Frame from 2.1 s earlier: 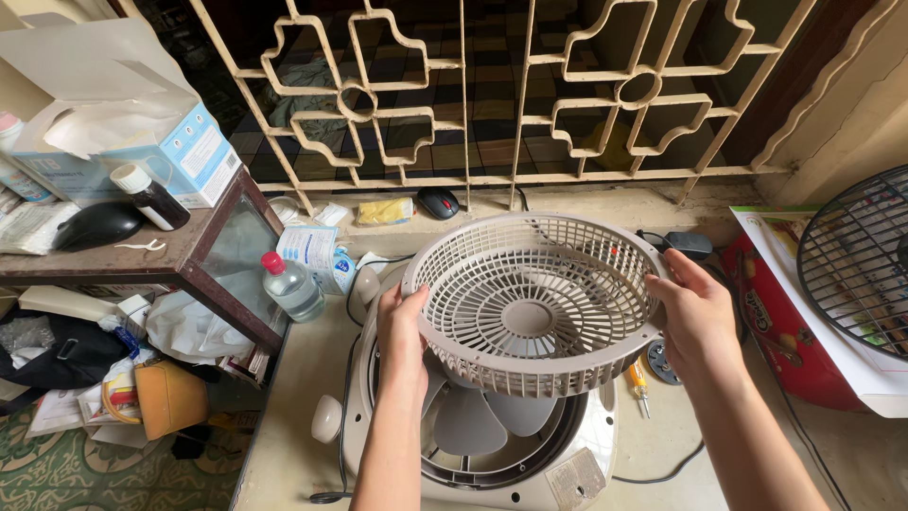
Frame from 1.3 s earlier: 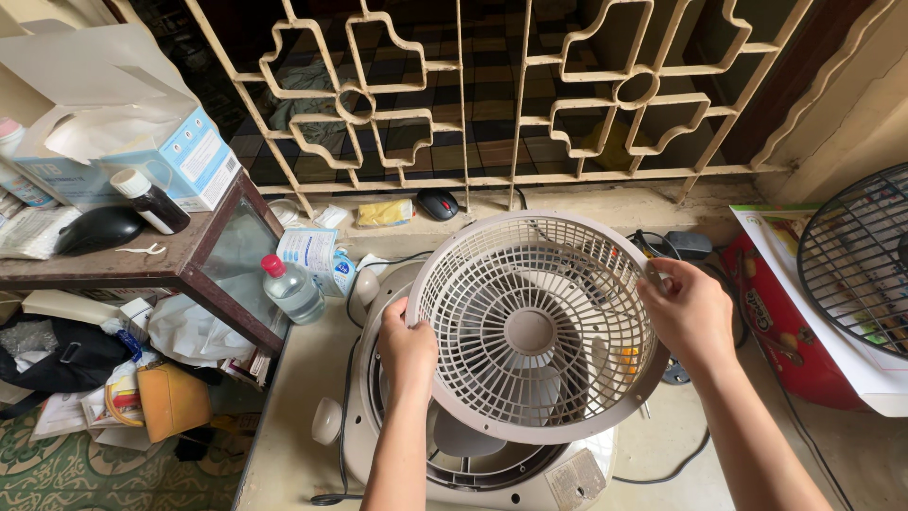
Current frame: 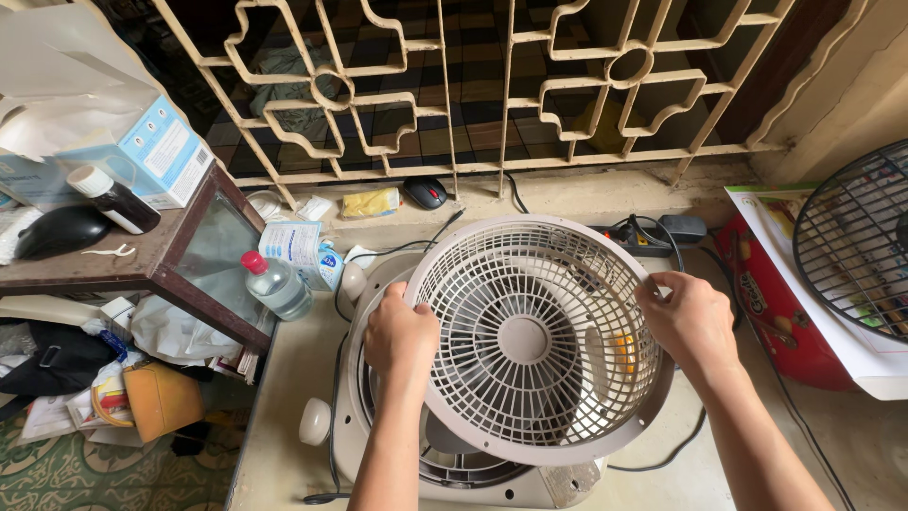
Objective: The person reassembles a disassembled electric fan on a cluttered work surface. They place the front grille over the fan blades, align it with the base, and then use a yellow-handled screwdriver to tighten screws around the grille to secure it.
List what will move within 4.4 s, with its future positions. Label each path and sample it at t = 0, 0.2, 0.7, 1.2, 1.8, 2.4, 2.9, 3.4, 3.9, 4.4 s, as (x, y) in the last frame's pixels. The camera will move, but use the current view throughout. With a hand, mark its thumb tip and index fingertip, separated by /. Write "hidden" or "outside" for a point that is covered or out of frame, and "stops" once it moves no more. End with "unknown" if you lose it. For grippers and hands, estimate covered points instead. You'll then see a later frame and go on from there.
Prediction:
left hand: (421, 308)/(401, 287) (426, 303)/(409, 291) (434, 304)/(416, 293) (446, 302)/(416, 273) (466, 262)/(423, 256) (474, 269)/(433, 263) (457, 295)/(421, 277) (459, 288)/(424, 270) (458, 288)/(447, 281) (454, 282)/(446, 280)
right hand: (640, 288)/(650, 282) (640, 292)/(650, 289) (635, 310)/(647, 308) (624, 317)/(651, 300) (639, 299)/(649, 297) (647, 313)/(667, 312) (647, 324)/(644, 327) (641, 314)/(675, 301) (635, 314)/(666, 300) (644, 318)/(657, 311)

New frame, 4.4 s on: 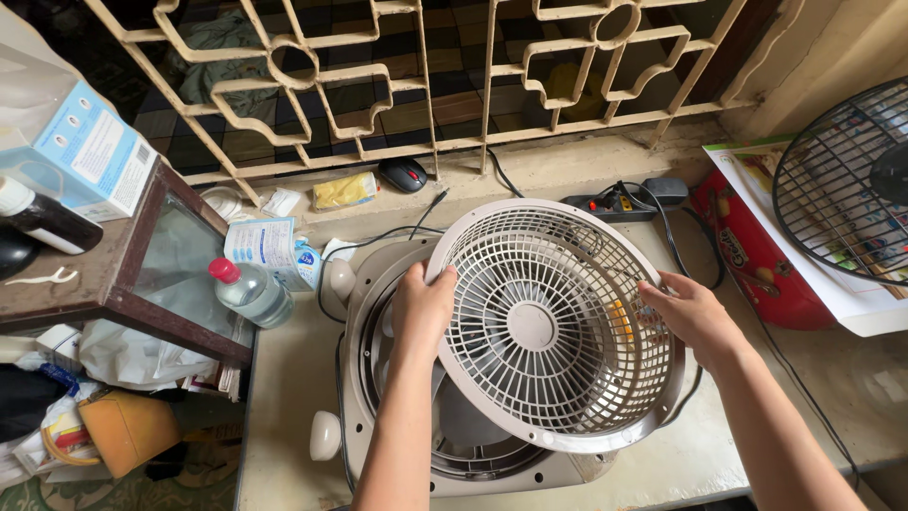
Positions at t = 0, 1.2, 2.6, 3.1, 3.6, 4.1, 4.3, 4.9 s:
round beige plastic fan grille: (545, 325) (536, 322) (501, 287) (488, 247) (477, 210) (470, 189) (475, 192) (490, 191)
left hand: (450, 268)/(439, 267) (442, 327)/(431, 312) (381, 325)/(372, 303) (366, 298)/(351, 268) (346, 270)/(326, 233) (311, 278)/(272, 211) (309, 283)/(266, 210) (321, 281)/(270, 224)
right hand: (641, 285)/(650, 277) (632, 294)/(635, 270) (629, 241)/(640, 205) (629, 224)/(640, 194) (635, 214)/(634, 196) (647, 183)/(639, 201) (705, 162)/(609, 197) (695, 166)/(613, 212)

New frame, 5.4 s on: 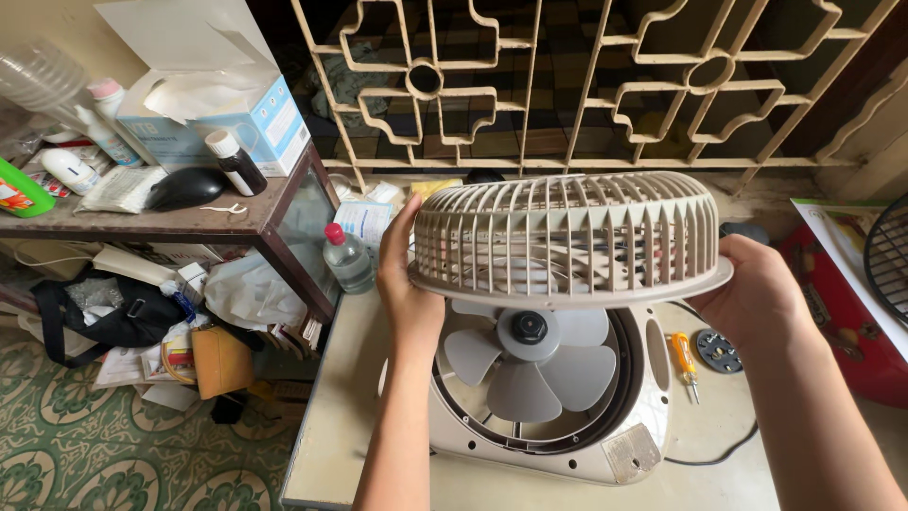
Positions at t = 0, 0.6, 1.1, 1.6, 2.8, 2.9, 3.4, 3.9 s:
round beige plastic fan grille: (567, 238) (565, 264) (572, 273) (558, 292) (543, 320) (542, 322) (540, 324) (537, 330)
left hand: (444, 242)/(417, 196) (401, 247)/(418, 225) (414, 285)/(417, 240) (445, 265)/(443, 260) (460, 300)/(440, 291) (464, 300)/(443, 292) (469, 303)/(435, 301) (473, 304)/(431, 304)
right hand: (714, 236)/(676, 236) (702, 254)/(676, 242) (700, 257)/(684, 236) (665, 282)/(661, 256) (628, 281)/(636, 280) (628, 282)/(630, 282) (620, 286)/(637, 279) (613, 294)/(631, 284)

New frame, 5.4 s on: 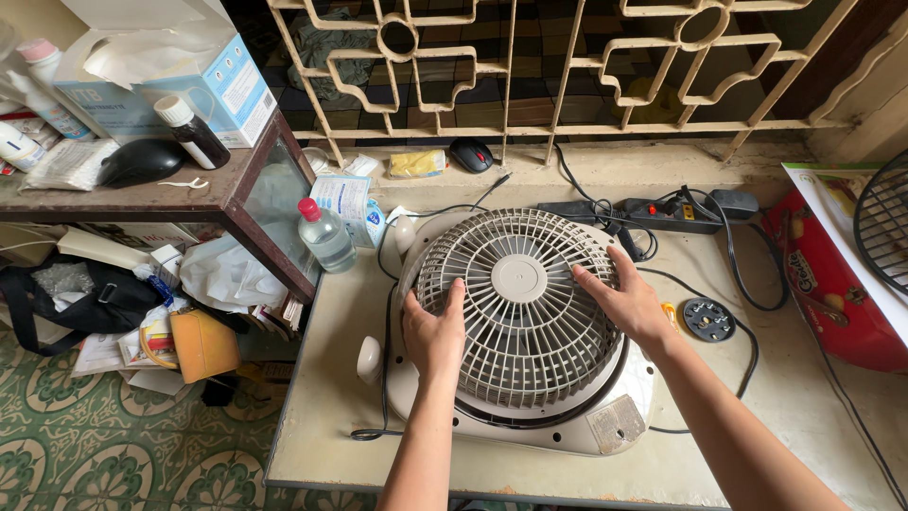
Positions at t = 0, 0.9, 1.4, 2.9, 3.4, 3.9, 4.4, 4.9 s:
left hand: (459, 282)/(406, 292) (459, 289)/(405, 301) (451, 292)/(409, 300) (455, 299)/(408, 307) stops
right hand: (577, 271)/(612, 252) (572, 274)/(604, 251) (573, 276)/(603, 251) (570, 276)/(595, 251) stops

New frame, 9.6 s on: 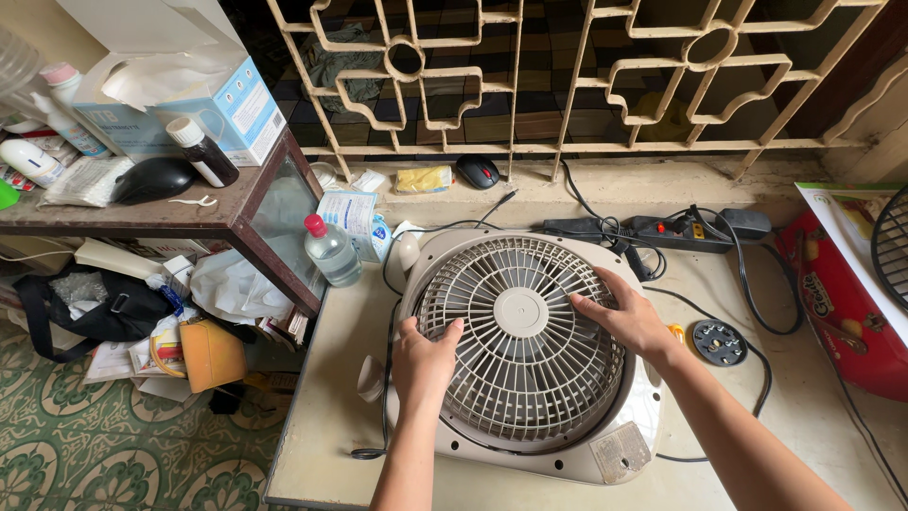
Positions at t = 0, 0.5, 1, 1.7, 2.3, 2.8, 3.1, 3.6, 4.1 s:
left hand: (457, 322)/(412, 321) (457, 323)/(409, 320) (456, 325)/(407, 318) (459, 330)/(473, 281) (512, 319)/(482, 281) (504, 317)/(492, 282) (502, 326)/(495, 282) (503, 320)/(493, 278) (501, 318)/(474, 276)
right hand: (574, 300)/(597, 272) (574, 301)/(594, 272) (573, 299)/(593, 272) (570, 304)/(576, 269) (540, 336)/(537, 296) (537, 335)/(535, 294) (537, 335)/(535, 295) (591, 306)/(612, 290) (569, 311)/(621, 298)

